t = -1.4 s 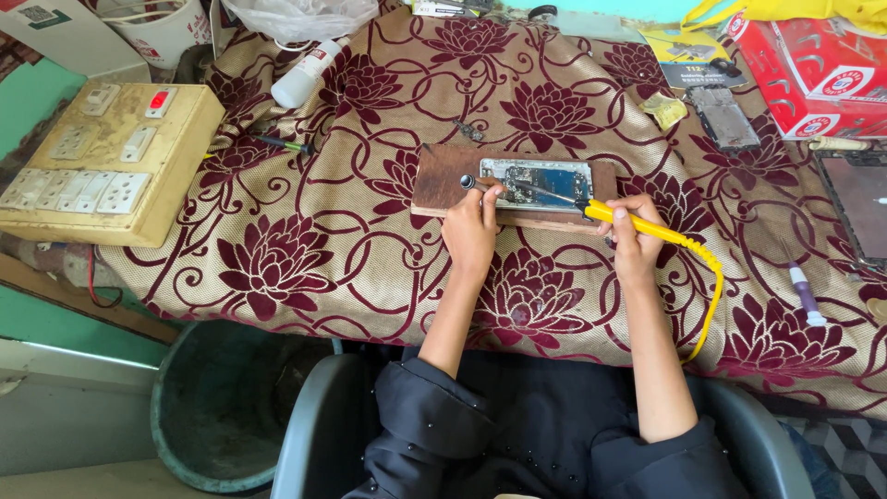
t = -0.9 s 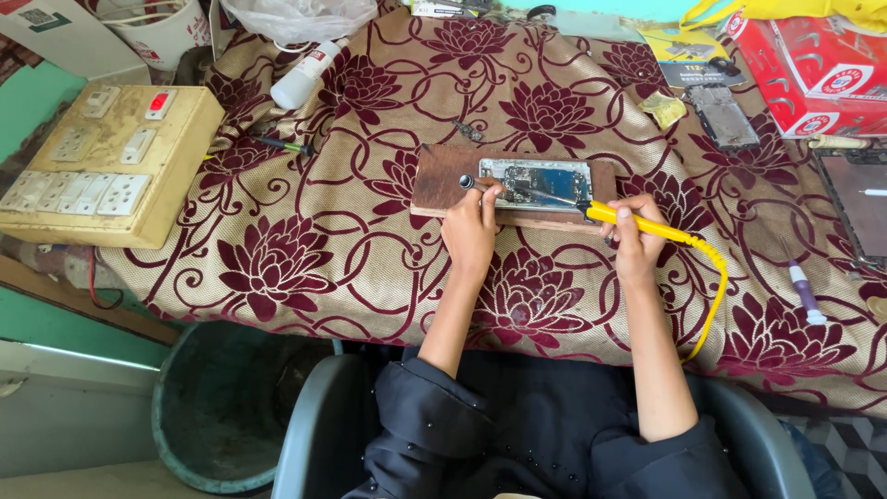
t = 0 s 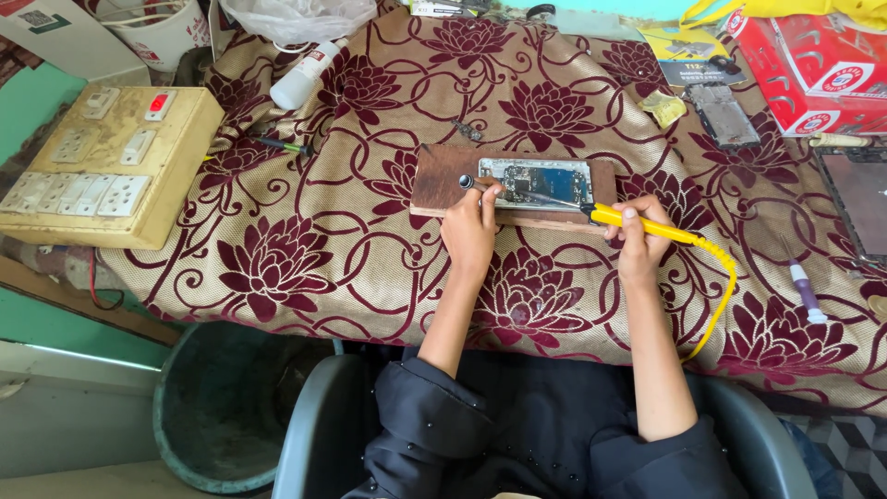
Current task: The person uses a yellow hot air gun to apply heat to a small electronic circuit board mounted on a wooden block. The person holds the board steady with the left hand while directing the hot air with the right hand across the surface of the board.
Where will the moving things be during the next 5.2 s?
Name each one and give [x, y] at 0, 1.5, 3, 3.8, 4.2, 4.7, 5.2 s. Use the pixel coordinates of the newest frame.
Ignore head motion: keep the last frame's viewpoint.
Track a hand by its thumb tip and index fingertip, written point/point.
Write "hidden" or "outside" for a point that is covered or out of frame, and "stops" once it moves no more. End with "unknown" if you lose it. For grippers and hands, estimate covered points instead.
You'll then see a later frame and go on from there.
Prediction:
left hand: [496, 187]/[495, 190] [494, 186]/[495, 189] [494, 188]/[494, 194] [492, 189]/[493, 195] [496, 191]/[490, 211] [500, 195]/[502, 191] [498, 195]/[499, 195]

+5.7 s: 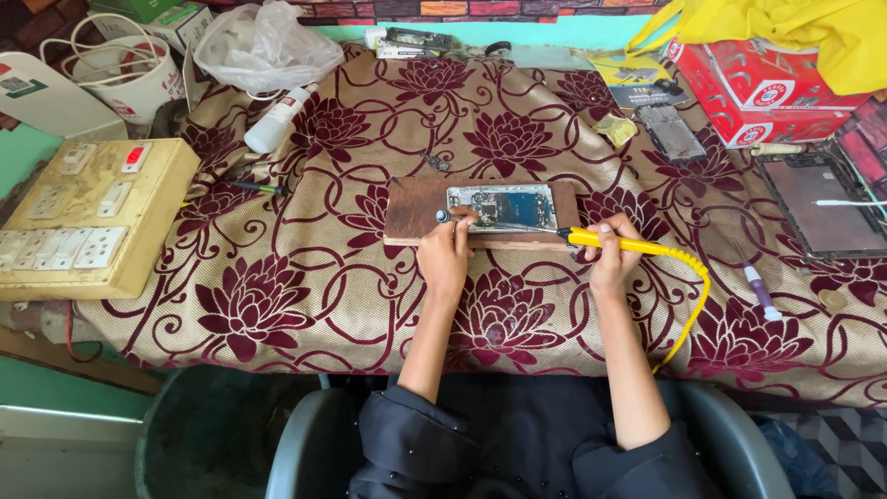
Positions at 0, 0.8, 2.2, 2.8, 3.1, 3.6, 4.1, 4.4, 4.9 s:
left hand: [469, 220]/[469, 223] [467, 221]/[466, 230] [469, 218]/[465, 231] [469, 219]/[466, 230] [470, 219]/[466, 232] [470, 219]/[466, 239] [471, 219]/[464, 240] [471, 219]/[467, 236] [470, 217]/[469, 215]

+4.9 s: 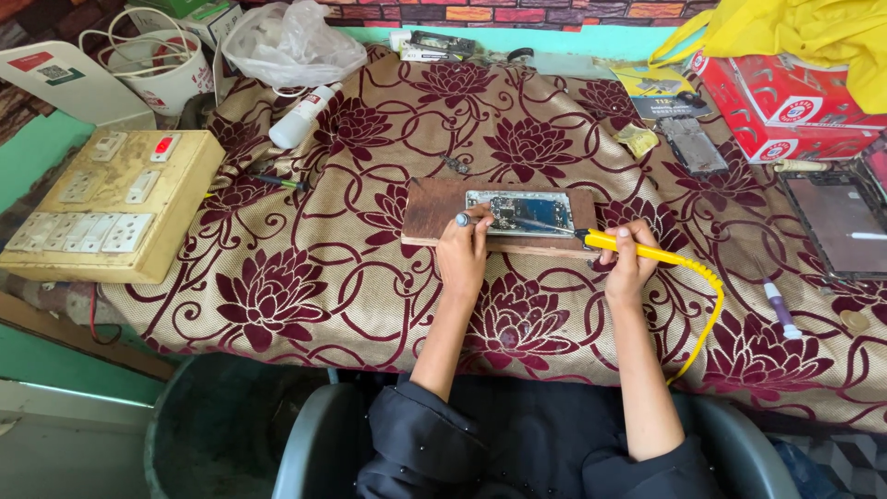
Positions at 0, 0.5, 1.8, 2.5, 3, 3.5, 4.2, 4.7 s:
left hand: [487, 216]/[487, 214] [489, 214]/[468, 191] [476, 213]/[453, 201] [476, 216]/[453, 202] [485, 215]/[461, 196] stops

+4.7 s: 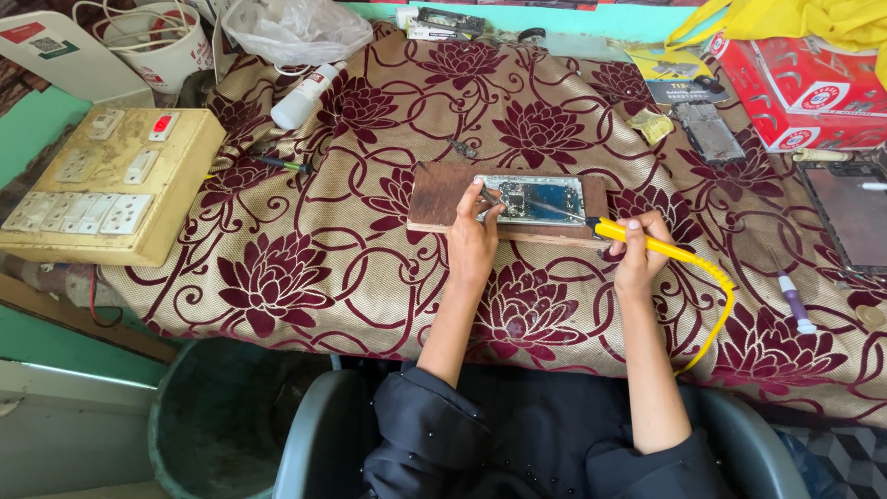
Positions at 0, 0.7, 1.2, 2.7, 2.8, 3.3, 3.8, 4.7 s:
right hand: [633, 219]/[627, 229] [630, 218]/[623, 226] [623, 220]/[618, 229] [621, 220]/[615, 224] [624, 218]/[617, 222] [618, 218]/[612, 225] stops

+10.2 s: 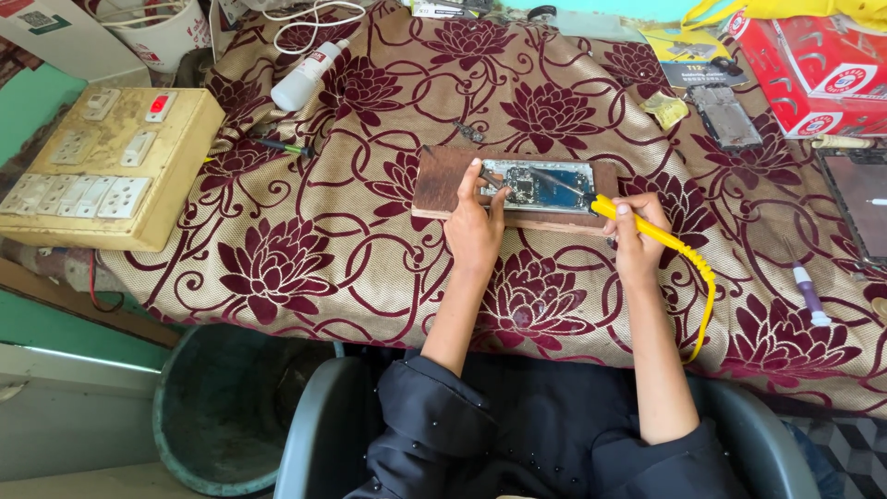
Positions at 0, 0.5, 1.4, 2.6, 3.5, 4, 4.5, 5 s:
yellow soldering iron: [629, 220] [629, 220] [634, 221] [637, 222] [641, 226] [642, 227] [646, 232] [647, 232]
right hand: [621, 204]/[618, 206] [621, 205]/[618, 206] [629, 206]/[625, 209] [633, 205]/[629, 210] [638, 209]/[634, 217] [640, 209]/[635, 218] [646, 213]/[640, 223] [648, 215]/[639, 224]

